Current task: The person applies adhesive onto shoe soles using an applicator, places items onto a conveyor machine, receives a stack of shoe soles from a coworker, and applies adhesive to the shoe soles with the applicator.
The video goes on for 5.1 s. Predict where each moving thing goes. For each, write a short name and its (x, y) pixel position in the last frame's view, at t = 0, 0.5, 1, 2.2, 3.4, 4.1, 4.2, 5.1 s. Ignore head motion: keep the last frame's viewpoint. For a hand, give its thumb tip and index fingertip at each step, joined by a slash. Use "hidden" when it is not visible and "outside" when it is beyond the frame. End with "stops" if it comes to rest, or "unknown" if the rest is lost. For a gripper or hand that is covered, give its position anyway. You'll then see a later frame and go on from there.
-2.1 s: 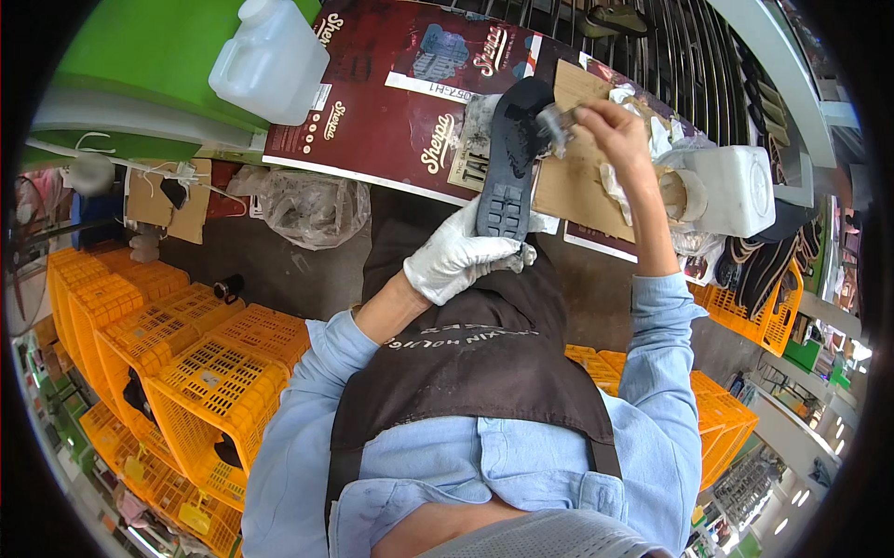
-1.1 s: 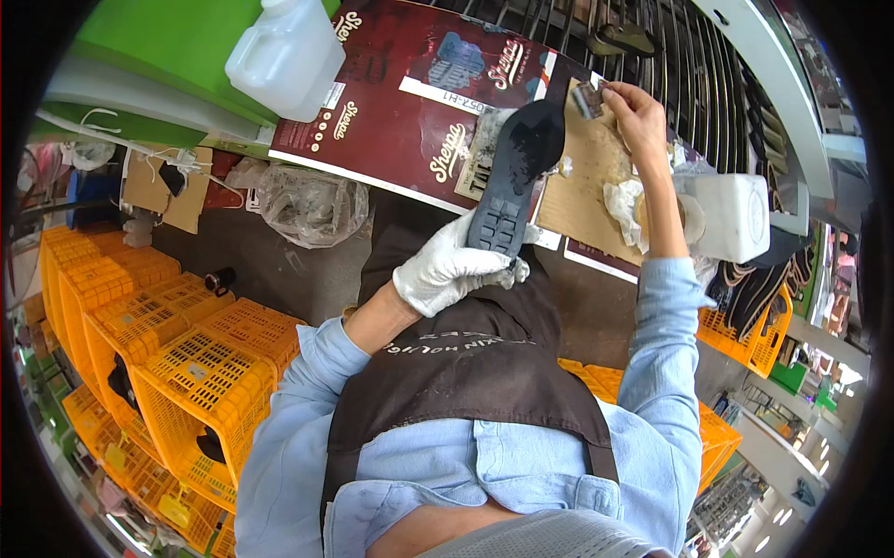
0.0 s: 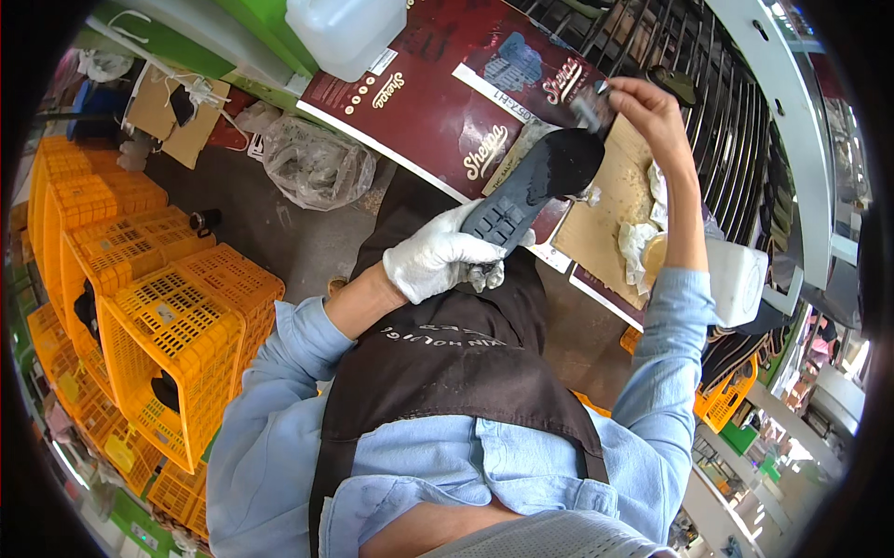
black shoe sole: (535, 186) (541, 181) (545, 181) (547, 184) (564, 197) stops
small metal clip applicator: (592, 106) (574, 94) (548, 121) (585, 200) (545, 266) (530, 264) (511, 299) (586, 182)
left hand: (498, 250)/(521, 216) (512, 240)/(533, 205) (520, 241)/(537, 205) (528, 245)/(543, 213) (498, 181)/(568, 204) (493, 173)/(574, 219) (498, 172)/(580, 220) (519, 214)/(559, 232)
right hand: (613, 95)/(606, 84) (597, 80)/(590, 73) (566, 100)/(557, 88) (612, 210)/(616, 185) (562, 303)/(569, 288) (545, 293)/(551, 275) (535, 313)/(542, 292) (619, 183)/(621, 176)

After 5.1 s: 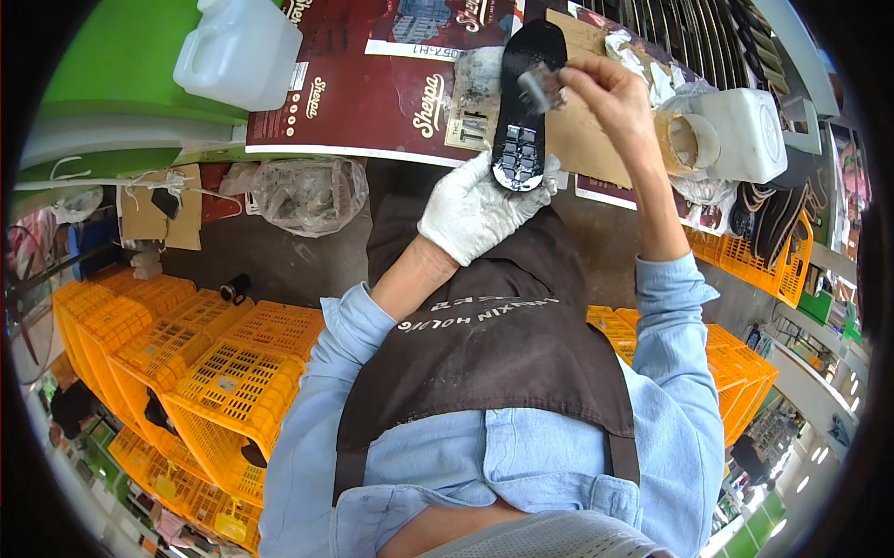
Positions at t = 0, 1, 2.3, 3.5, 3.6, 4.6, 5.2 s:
black shoe sole: (524, 106) (496, 120) (485, 118) (358, 32) (358, 28) (432, 66) (458, 77)
small metal clip applicator: (541, 88) (555, 26) (615, 87) (561, 129) (561, 128) (679, 134) (682, 135)
left hand: (484, 148)/(534, 148) (441, 165)/(484, 157) (435, 148)/(484, 137) (290, 158)/(366, 105) (291, 156)/(362, 100) (369, 159)/(432, 118) (389, 157)/(453, 123)
right hand: (573, 73)/(573, 67) (576, 16)/(576, 11) (648, 94)/(643, 64) (592, 129)/(586, 111) (592, 129)/(586, 111) (685, 145)/(693, 135) (676, 143)/(686, 134)

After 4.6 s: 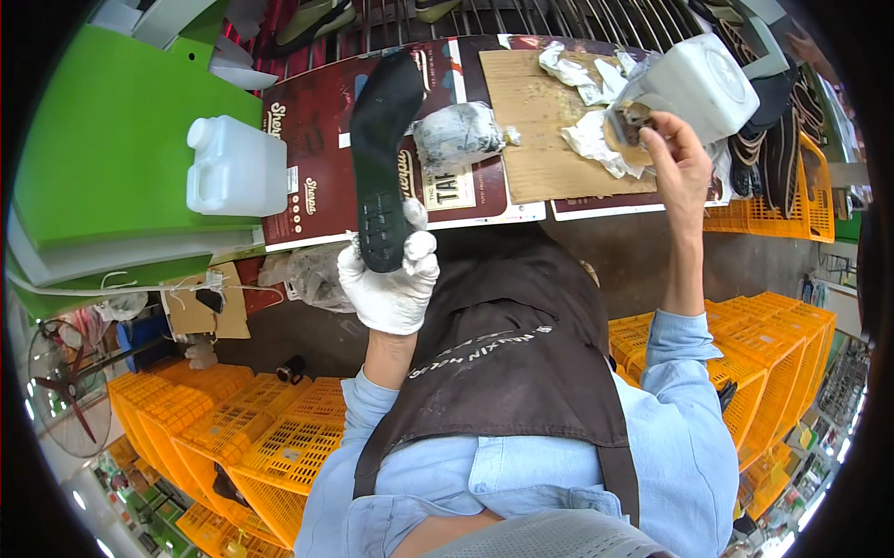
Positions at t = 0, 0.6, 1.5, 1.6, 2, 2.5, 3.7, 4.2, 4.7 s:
black shoe sole: (379, 156) (405, 157) (381, 144) (380, 140) (417, 145) (437, 141) (440, 149) (454, 156) (434, 144)
crumpled white tissue: (567, 70) (567, 70) (537, 54) (523, 55) (435, 88) (499, 51) (490, 99) (531, 51) (572, 32)
left hand: (351, 246)/(392, 199) (369, 240)/(414, 197) (356, 228)/(401, 198) (356, 226)/(400, 192) (379, 212)/(440, 177) (396, 223)/(449, 187) (403, 222)/(439, 217) (419, 229)/(453, 229) (397, 242)/(426, 206)
right hand: (644, 133)/(650, 118) (639, 133)/(646, 119) (543, 57)/(543, 43) (523, 65)/(527, 54) (440, 131)/(454, 118) (489, 86)/(502, 85) (476, 126)/(484, 117) (512, 68)/(523, 61) (565, 52)/(572, 43)

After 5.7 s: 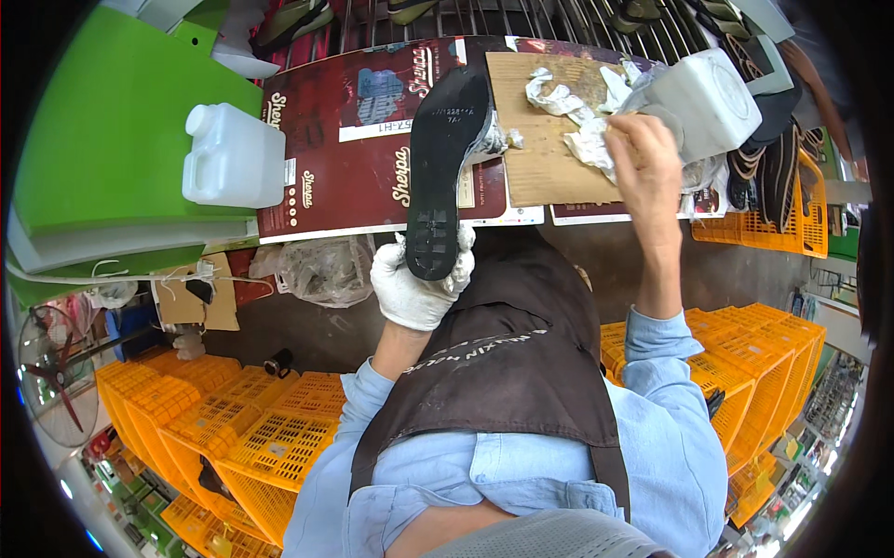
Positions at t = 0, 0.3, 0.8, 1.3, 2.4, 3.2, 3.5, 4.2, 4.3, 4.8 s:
black shoe sole: (440, 167) (459, 176) (457, 177) (458, 175) (469, 183) (467, 182) (467, 182) (470, 186) (469, 185) (444, 188)
small metal clip applicator: (648, 146) (648, 146) (654, 140) (650, 134) (510, 138) (523, 98) (506, 119) (498, 157) (510, 126) (565, 79)
left hand: (397, 239)/(449, 214) (419, 239)/(465, 215) (418, 242)/(463, 218) (419, 240)/(463, 217) (456, 248)/(484, 211) (455, 249)/(484, 210) (454, 249)/(484, 210) (462, 248)/(489, 208) (461, 247)/(489, 207) (420, 246)/(459, 220)
right hand: (609, 138)/(617, 122) (639, 151)/(653, 131) (670, 140)/(677, 124) (663, 140)/(668, 127) (543, 125)/(540, 114) (535, 90)/(541, 81) (526, 104)/(532, 95) (523, 130)/(528, 124) (527, 114)/(532, 107) (591, 80)/(592, 70)

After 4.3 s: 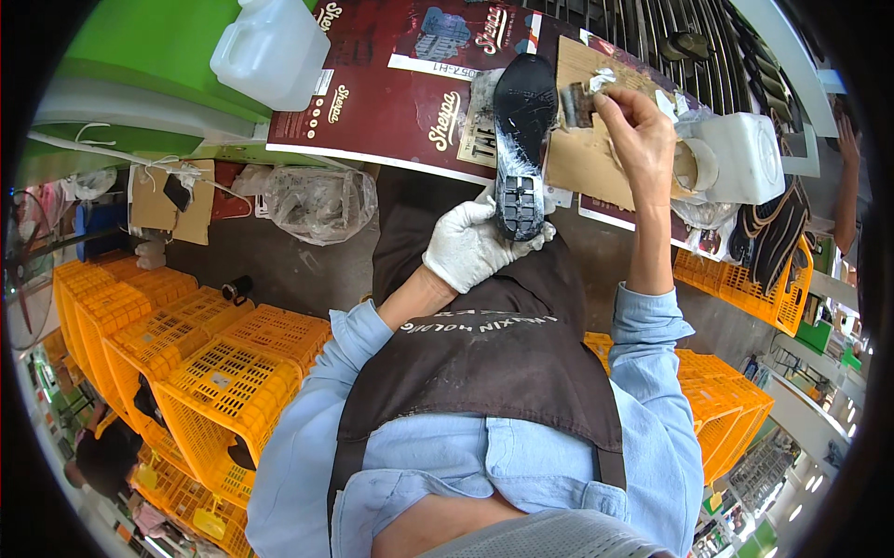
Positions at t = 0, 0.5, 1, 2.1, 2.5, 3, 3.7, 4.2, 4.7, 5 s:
black shoe sole: (522, 145) (498, 139) (438, 68) (415, 16) outside hidden hidden hidden hidden hidden
small metal clip applicator: (578, 105) (634, 91) (622, 120) (608, 126) (607, 138) (612, 142) (620, 160) (611, 165) (685, 172) (661, 157)
left hand: (490, 205)/(526, 175) (445, 192)/(492, 178) (422, 166)/(434, 119) (334, 139)/(410, 88) (308, 49)/outside outside unknown
right hand: (590, 101)/(594, 97) (657, 94)/(658, 86) (655, 126)/(654, 115) (644, 130)/(644, 117) (645, 142)/(646, 129) (655, 149)/(657, 137) (666, 165)/(667, 155) (658, 171)/(664, 161) (712, 184)/(724, 177) (680, 168)/(691, 160)

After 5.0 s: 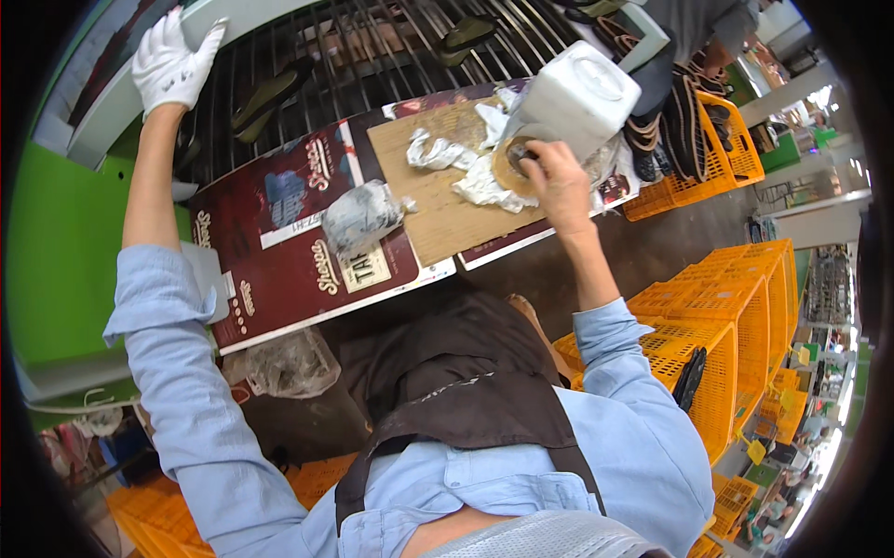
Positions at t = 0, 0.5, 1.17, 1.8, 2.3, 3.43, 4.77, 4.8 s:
left hand: (217, 26)/(175, 7) (214, 23)/(171, 17) (205, 13)/(177, 11) (193, 15)/(176, 15) stops
right hand: (527, 162)/(532, 147) (482, 259)/(482, 250) (458, 310)/(468, 311) (450, 306)/(461, 309) (451, 307)/(460, 309) (450, 306)/(460, 310) (622, 181)/(622, 182) (642, 154)/(643, 154)

